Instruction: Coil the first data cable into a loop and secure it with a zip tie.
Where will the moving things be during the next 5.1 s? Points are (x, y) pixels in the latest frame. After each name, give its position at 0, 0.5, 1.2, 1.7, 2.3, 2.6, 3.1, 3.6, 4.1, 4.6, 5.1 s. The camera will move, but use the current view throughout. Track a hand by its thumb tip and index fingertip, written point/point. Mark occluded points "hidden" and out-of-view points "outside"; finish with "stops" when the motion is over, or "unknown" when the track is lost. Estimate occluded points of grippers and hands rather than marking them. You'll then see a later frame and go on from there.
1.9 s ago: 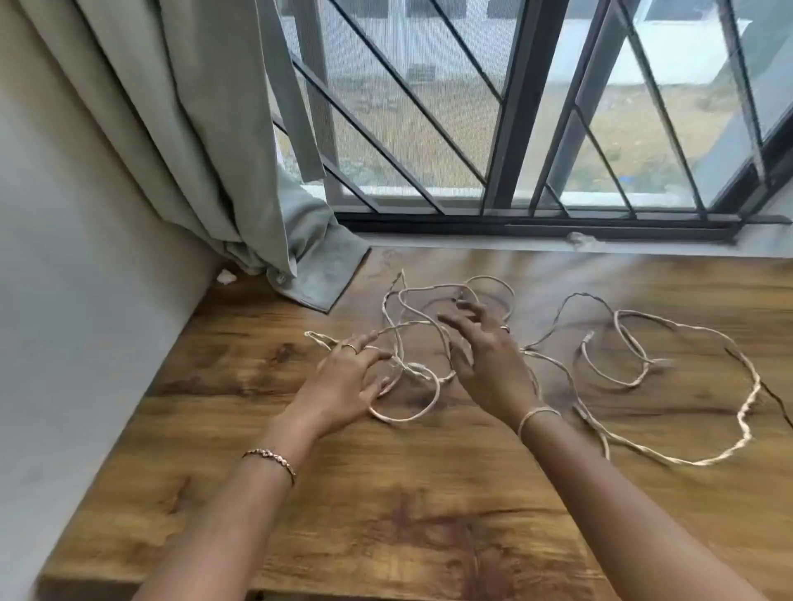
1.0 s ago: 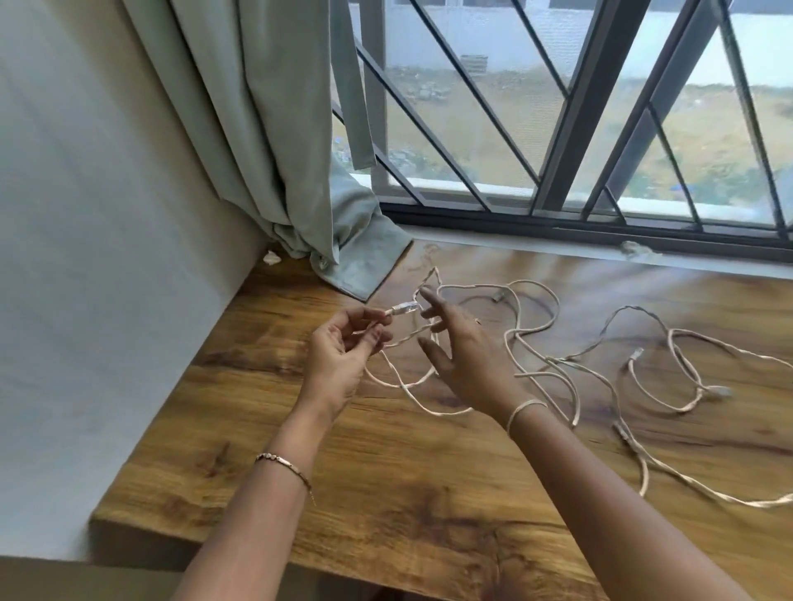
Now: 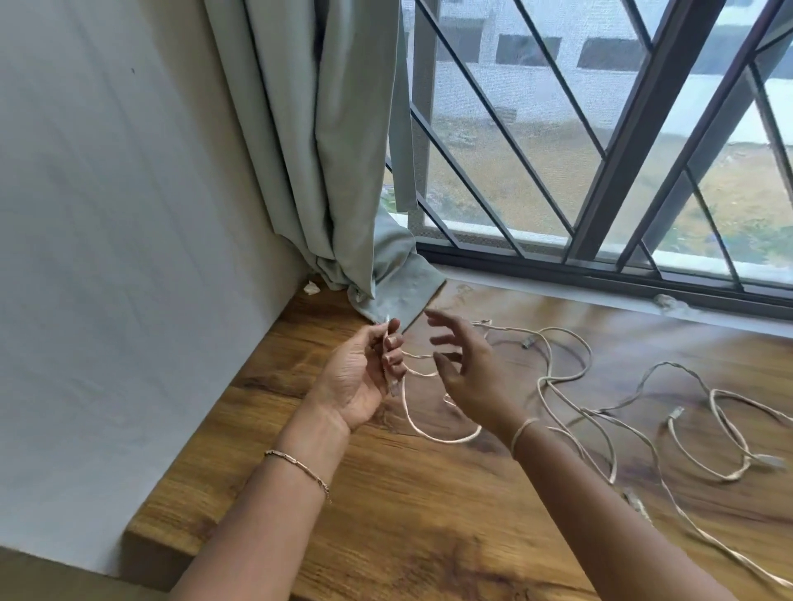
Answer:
white twisted data cable: (421, 372) (409, 388) (443, 355) (467, 373) (489, 356) (445, 345) (444, 342) (454, 332) (457, 324) (433, 295) (433, 314)
smooth white data cable: (560, 397) (560, 397) (560, 397) (560, 397) (560, 397) (560, 397) (541, 359) (564, 357) (532, 351) stops
left hand: (390, 325)/(400, 323) (370, 278)/(405, 290) (367, 254)/(387, 261) (372, 259)/(391, 267) (428, 292)/(423, 333) (394, 276)/(389, 302) (399, 278)/(396, 300) (399, 273)/(403, 295) (412, 272)/(416, 298) (414, 247)/(423, 270) (409, 235)/(439, 245)
right hand: (436, 357)/(426, 309) (385, 359)/(380, 349) (424, 331)/(408, 337) (440, 342)/(426, 357) (450, 308)/(436, 315) (482, 341)/(464, 305) (518, 372)/(516, 388) (558, 374)/(559, 389) (506, 302)/(494, 285) (447, 296)/(442, 299) (436, 360)/(437, 359)

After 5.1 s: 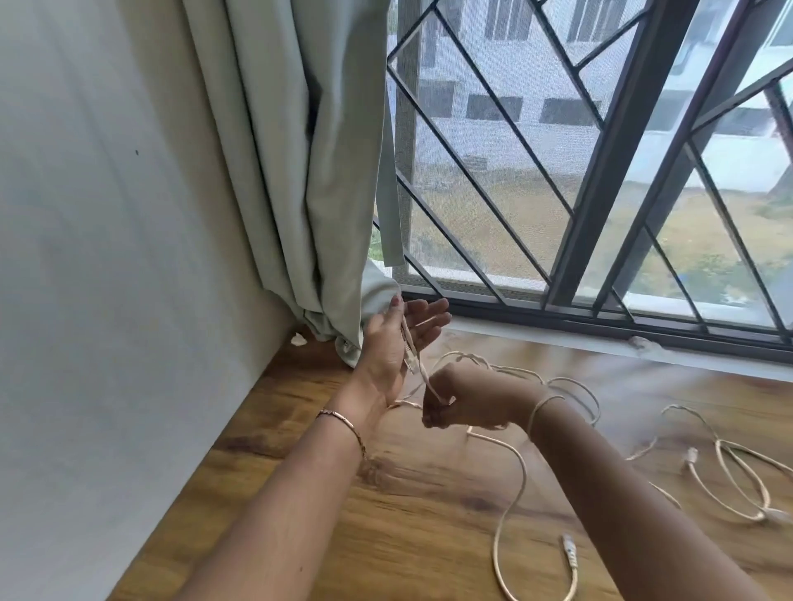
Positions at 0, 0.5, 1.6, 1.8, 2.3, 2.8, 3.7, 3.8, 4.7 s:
white twisted data cable: (424, 372) (447, 401) (441, 333) (440, 347) (438, 343) (433, 363) (418, 343) (419, 344) (440, 330)
left hand: (399, 296)/(428, 305) (424, 336)/(426, 351) (400, 319)/(385, 345) (399, 321)/(388, 349) (412, 318)/(408, 343) (416, 300)/(421, 329) (402, 278)/(436, 291) (410, 286)/(437, 301) (443, 306)/(484, 312)
right hand: (428, 419)/(429, 417) (459, 387)/(451, 381) (484, 331)/(474, 331) (494, 351)/(480, 354) (526, 305)/(482, 335) (446, 320)/(449, 316) (423, 374)/(423, 380) (433, 372)/(434, 385) (449, 276)/(457, 276)

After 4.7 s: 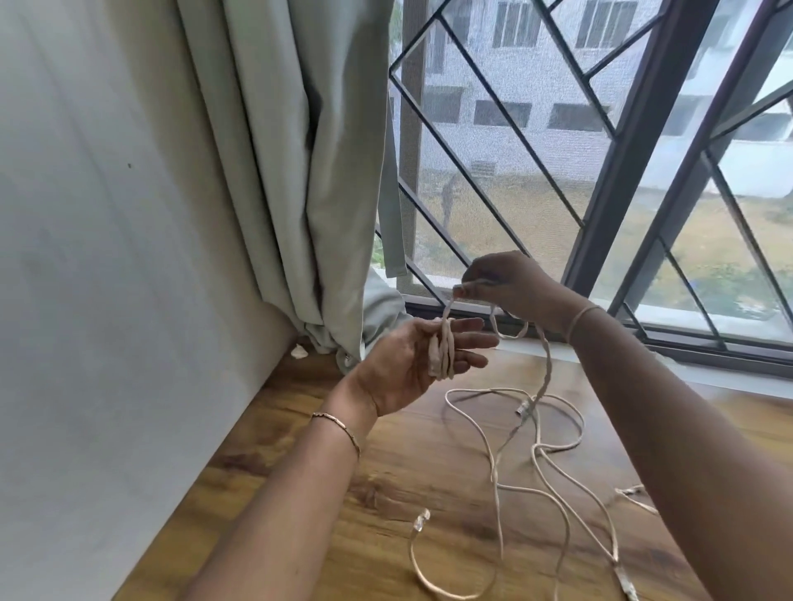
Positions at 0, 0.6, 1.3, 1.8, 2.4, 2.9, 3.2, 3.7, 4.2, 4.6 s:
white twisted data cable: (442, 349) (441, 353) (443, 358) (439, 340) (435, 353) (441, 339) (446, 336) (446, 344) (447, 335) (431, 319)
left hand: (445, 325)/(488, 331) (440, 316)/(484, 337) (440, 329)/(486, 336) (433, 285)/(466, 298) (425, 296)/(456, 315) (429, 285)/(450, 315) (434, 296)/(459, 323) (446, 308)/(469, 349) (444, 288)/(492, 325) (420, 275)/(453, 292)
right hand: (452, 293)/(460, 292) (444, 305)/(465, 323) (451, 326)/(442, 328) (440, 367)/(440, 377) (453, 417)/(442, 409) (478, 346)/(464, 364) (485, 293)/(478, 357) (501, 312)/(482, 307) (491, 306)/(464, 311) (448, 373)/(441, 359)

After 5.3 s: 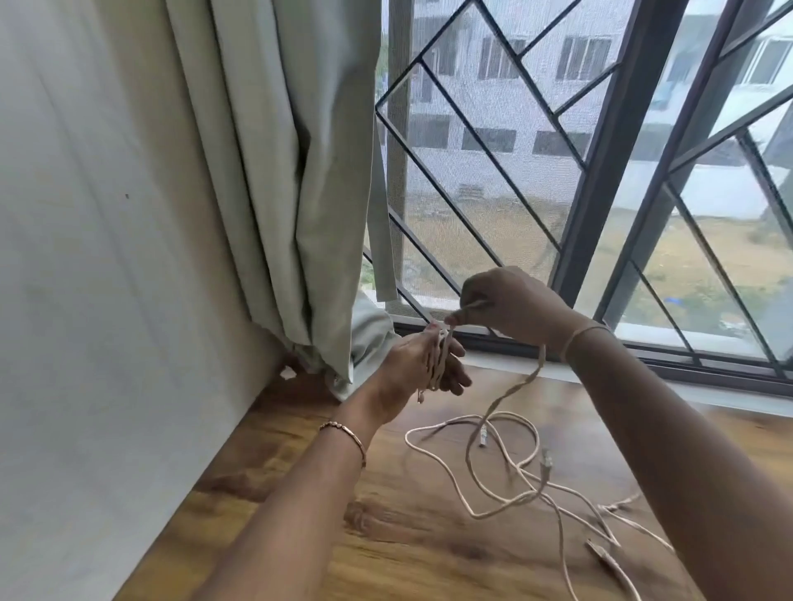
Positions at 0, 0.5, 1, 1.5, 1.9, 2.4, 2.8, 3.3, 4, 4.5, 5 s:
white twisted data cable: (437, 356) (431, 335) (433, 333) (442, 339) (457, 351) (439, 344) (447, 347) (439, 348) (437, 364) (434, 361) (433, 358)
smooth white data cable: (520, 477) (520, 477) (520, 520) (522, 487) (537, 468) (526, 461) (536, 473) (533, 465) (477, 568) stops
left hand: (437, 324)/(461, 357) (416, 300)/(439, 311) (418, 302)/(445, 315) (439, 310)/(456, 334) (466, 318)/(477, 354) (441, 324)/(442, 341) (449, 322)/(453, 338) (446, 322)/(446, 341) (445, 342)/(444, 363) (448, 342)/(443, 365) (425, 314)/(446, 341)
right hand: (443, 320)/(468, 317) (463, 341)/(443, 346) (463, 391)/(467, 393) (455, 336)/(464, 344) (470, 325)/(467, 318) (491, 397)/(494, 392) (492, 418)/(493, 408) (517, 403)/(514, 409) (534, 429)/(522, 413) (500, 320)/(489, 329) (460, 373)/(449, 373)

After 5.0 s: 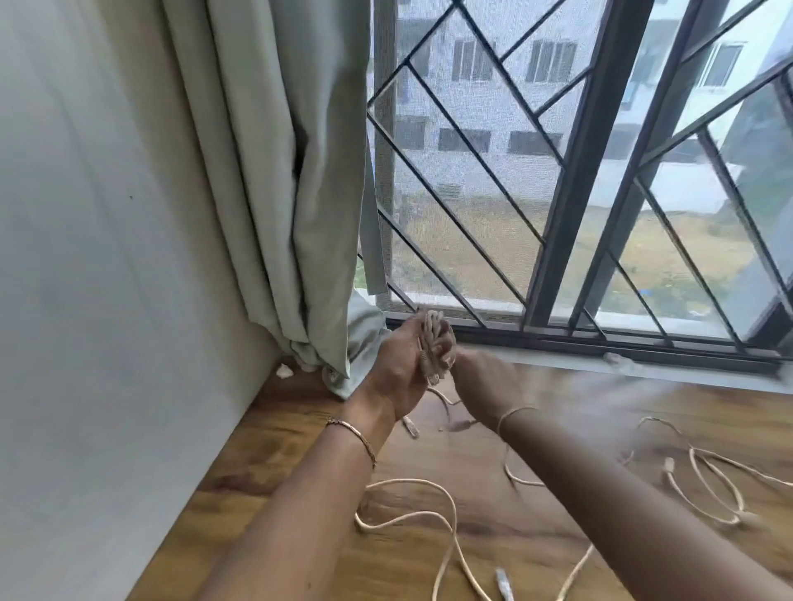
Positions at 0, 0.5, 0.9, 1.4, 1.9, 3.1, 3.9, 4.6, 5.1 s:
white twisted data cable: (432, 346) (412, 365) (439, 384) (470, 393) (458, 396) (458, 385) (458, 392) (469, 387) (473, 386)
left hand: (425, 304)/(447, 328) (402, 325)/(425, 352) (439, 347)/(451, 395) (462, 350)/(491, 388) (442, 366)/(482, 391) (465, 331)/(463, 360) (453, 335)/(452, 365) (475, 378)/(465, 364) (464, 384)/(462, 357)
right hand: (458, 360)/(447, 360) (422, 437)/(410, 412) (445, 365)/(440, 381) (459, 348)/(454, 357) (451, 350)/(463, 341) (466, 387)/(463, 381) (465, 384)/(462, 353) (494, 376)/(492, 362) (503, 370)/(499, 366)

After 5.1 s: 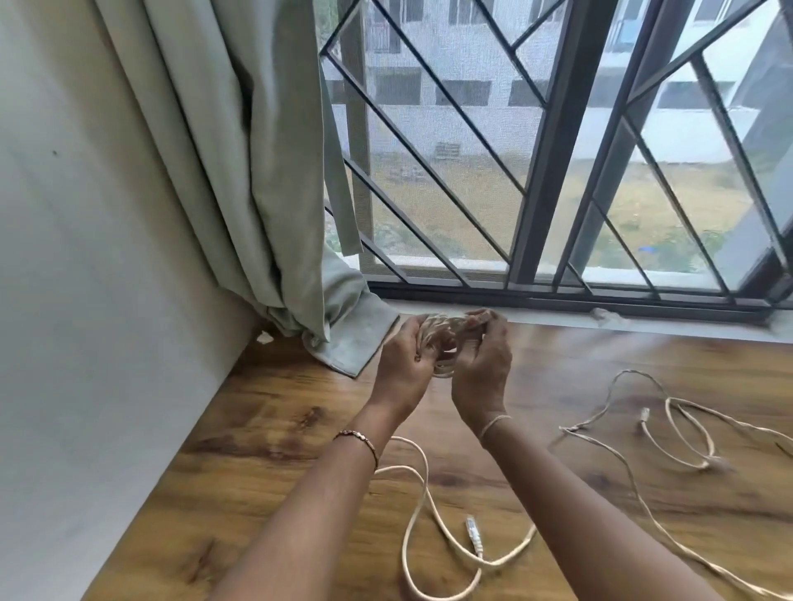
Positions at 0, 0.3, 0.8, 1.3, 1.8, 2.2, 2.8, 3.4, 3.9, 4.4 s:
white twisted data cable: (442, 343) (448, 352) (462, 361) (483, 380) (503, 381) (541, 410) (592, 440) (688, 504) (775, 533) outside
left hand: (434, 342)/(432, 315) (432, 352)/(442, 311) (451, 346)/(453, 329) (474, 369)/(475, 346) (497, 364)/(496, 347) (532, 400)/(544, 379) (606, 428)/(600, 430) (702, 475)/(687, 493) (784, 503)/(772, 518) outside
right hand: (472, 326)/(468, 322) (475, 337)/(472, 328) (506, 342)/(501, 338) (518, 349)/(527, 348) (511, 382)/(507, 379) (541, 407)/(549, 400) (598, 448)/(599, 441) (692, 523)/(664, 488) outside/(760, 531) outside

